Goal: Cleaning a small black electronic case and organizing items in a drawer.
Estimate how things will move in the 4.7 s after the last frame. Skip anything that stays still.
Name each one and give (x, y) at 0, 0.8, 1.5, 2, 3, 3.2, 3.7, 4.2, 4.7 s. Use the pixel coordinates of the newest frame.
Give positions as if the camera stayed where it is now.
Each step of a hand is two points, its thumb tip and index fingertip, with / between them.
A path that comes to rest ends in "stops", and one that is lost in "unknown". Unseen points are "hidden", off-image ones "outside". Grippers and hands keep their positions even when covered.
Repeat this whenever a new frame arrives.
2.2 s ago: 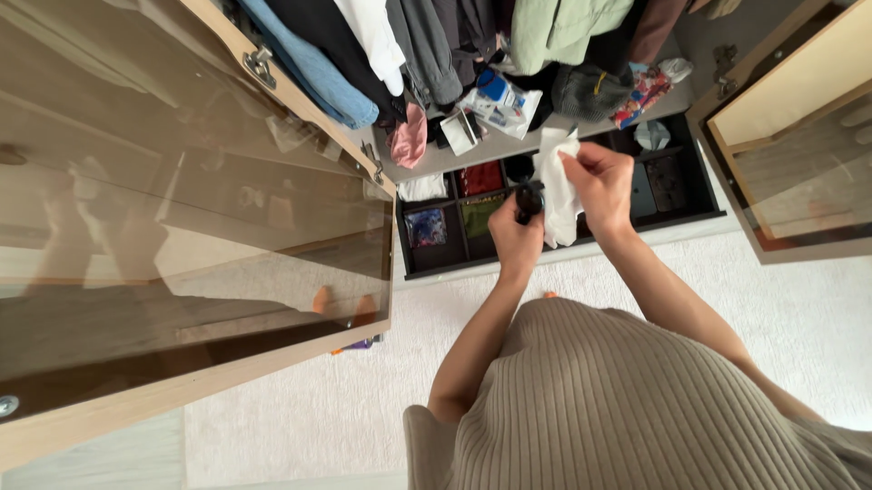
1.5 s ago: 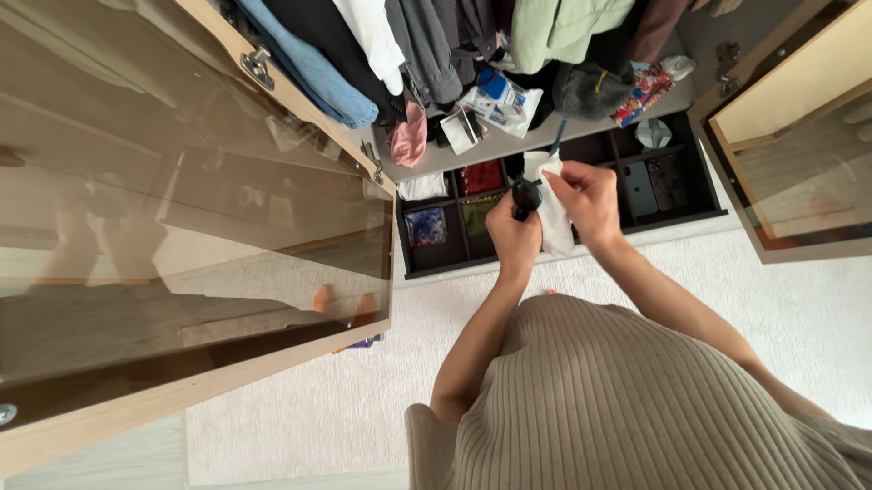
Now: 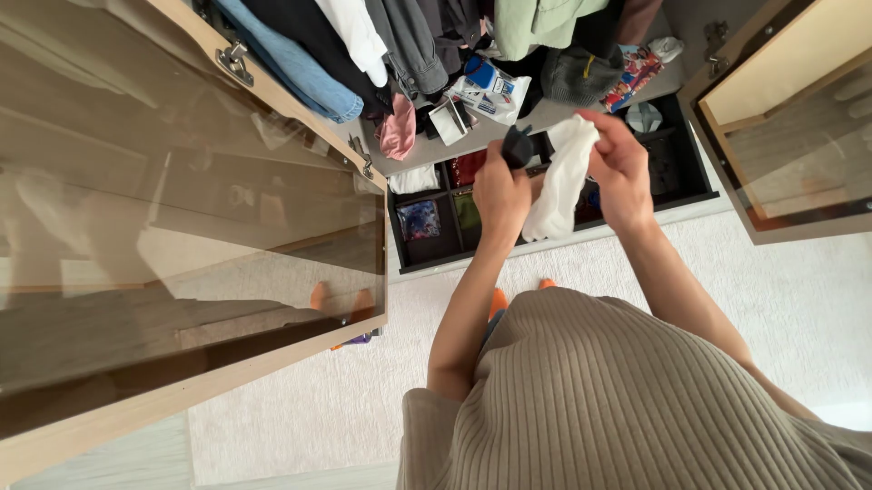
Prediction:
dark sunglasses: (516, 150) (536, 149) (533, 148) (525, 163) (523, 162) (524, 157) (519, 147) (507, 147) (513, 137)
white cleaning wipe: (561, 177) (559, 183) (542, 193) (548, 187) (547, 181) (544, 193) (561, 154) (607, 144) (547, 162)
left hand: (517, 164)/(508, 146) (549, 171)/(526, 147) (523, 168)/(536, 172) (532, 174)/(545, 176) (524, 172)/(538, 169) (512, 168)/(527, 164) (500, 158)/(512, 155) (486, 143)/(495, 132) (496, 138)/(506, 133)
right hand: (577, 148)/(573, 118) (555, 147)/(552, 145) (541, 166)/(550, 139) (555, 158)/(547, 137) (546, 149)/(541, 137) (537, 175)/(528, 128) (576, 127)/(569, 104) (645, 129)/(669, 112) (533, 216)/(517, 191)

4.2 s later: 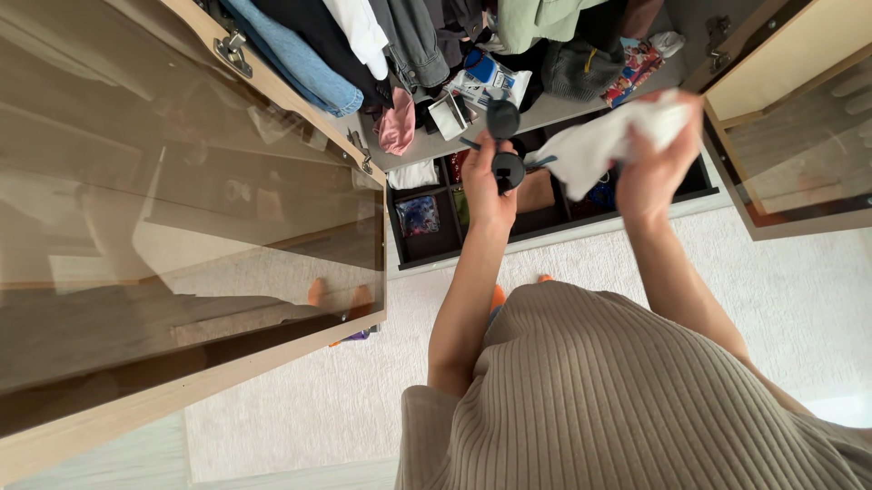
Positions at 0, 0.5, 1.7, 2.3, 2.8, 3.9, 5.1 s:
dark sunglasses: (505, 143) (511, 133) (514, 132) (519, 138) (515, 147) (527, 145) (533, 164)
white cleaning wipe: (606, 140) (547, 157) (537, 183) (535, 191) (531, 198) (562, 174) (581, 141)
left hand: (485, 138)/(494, 127) (495, 134)/(505, 129) (496, 139)/(506, 136) (500, 147)/(510, 142) (497, 158)/(506, 156) (513, 150)/(516, 155) (514, 145)/(519, 157)
right hand: (644, 125)/(668, 108) (533, 211)/(517, 187) (542, 219)/(525, 201) (554, 227)/(526, 189) (552, 237)/(519, 191) (557, 176)/(562, 149) (567, 160)/(562, 129)

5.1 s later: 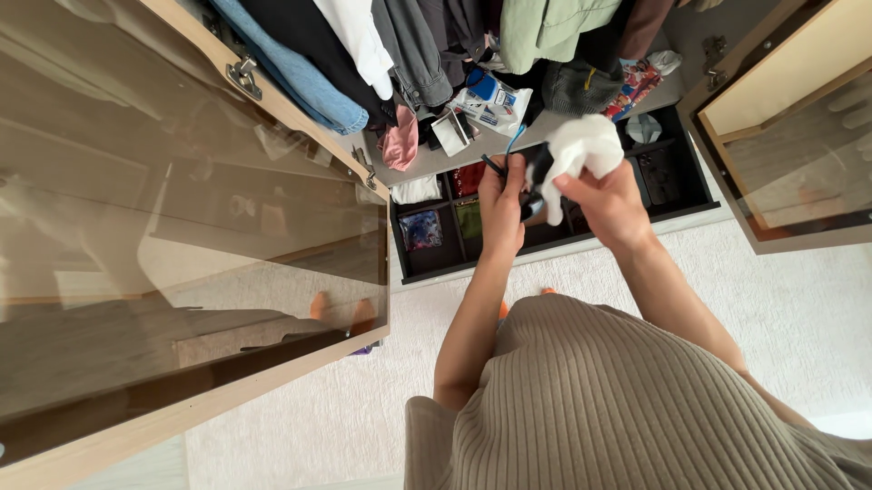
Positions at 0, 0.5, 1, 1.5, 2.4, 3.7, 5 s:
dark sunglasses: (534, 177) (535, 171) (526, 198) (520, 220) (534, 208) (538, 199) hidden
white cleaning wipe: (580, 154) (597, 155) (540, 250) (551, 236) (537, 239) (520, 222) (554, 180)
left hand: (515, 158)/(521, 170) (504, 166)/(523, 177) (519, 188)/(536, 186) (504, 181)/(531, 185) (500, 191)/(550, 190) (508, 178)/(537, 172) (534, 168)/(545, 152)
right hand: (567, 172)/(562, 143) (567, 162)/(578, 148) (530, 251)/(525, 232) (535, 225)/(550, 210) (535, 249)/(533, 223) (538, 236)/(518, 209) (550, 181)/(545, 169)

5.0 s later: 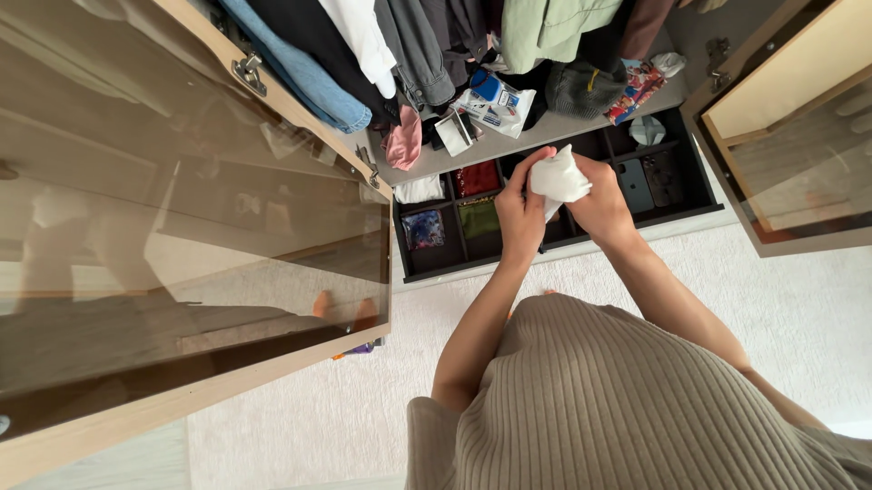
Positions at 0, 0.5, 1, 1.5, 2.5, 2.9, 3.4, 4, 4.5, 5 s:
dark sunglasses: hidden (528, 194) (548, 210) (548, 211) (548, 202) (520, 181) (517, 171) (522, 210) (502, 185) (518, 167)
white cleaning wipe: (557, 180) (558, 201) (558, 182) (559, 189) (559, 170) (569, 218) (595, 200) (544, 245) (562, 199) (552, 185)
left hand: (537, 168)/(548, 152) (512, 163)/(531, 157) (526, 163)/(549, 158) (518, 159)/(539, 165) (525, 148)/(547, 144) (496, 133)/(519, 129) (482, 123)/(511, 117) (494, 176)/(501, 177) (478, 197)/(500, 206) (515, 178)/(520, 182)
right hand: (554, 181)/(548, 169) (553, 201)/(544, 189) (549, 189)/(553, 171) (551, 197)/(559, 179) (551, 178)/(549, 159) (563, 224)/(557, 209) (589, 193)/(582, 147) (545, 234)/(532, 200) (561, 181)/(559, 181) (551, 167)/(549, 167)

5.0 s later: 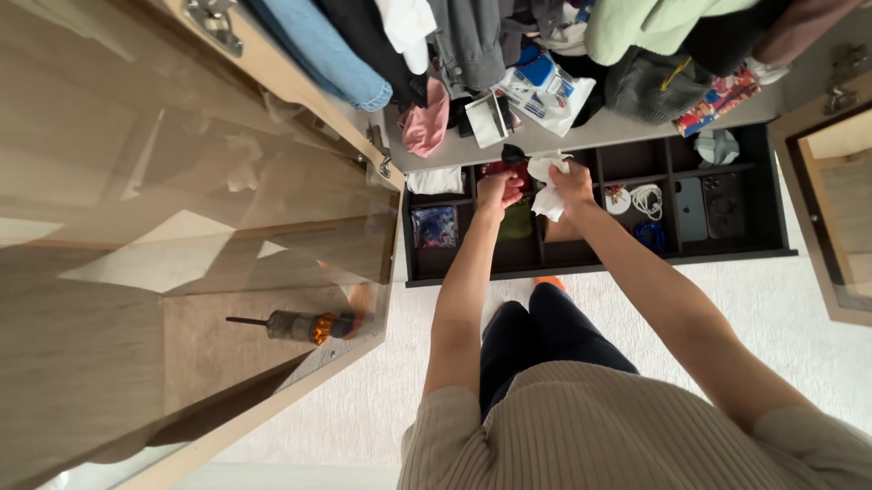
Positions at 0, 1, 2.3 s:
dark sunglasses: (515, 158) (545, 179) (576, 158)
white cleaning wipe: (548, 184) (542, 196) (592, 159)
left hand: (510, 170)/(515, 175) (522, 183)/(525, 182) (477, 187)/(480, 184)
right hand: (549, 164)/(548, 163) (539, 187)/(543, 181) (604, 140)/(606, 139)

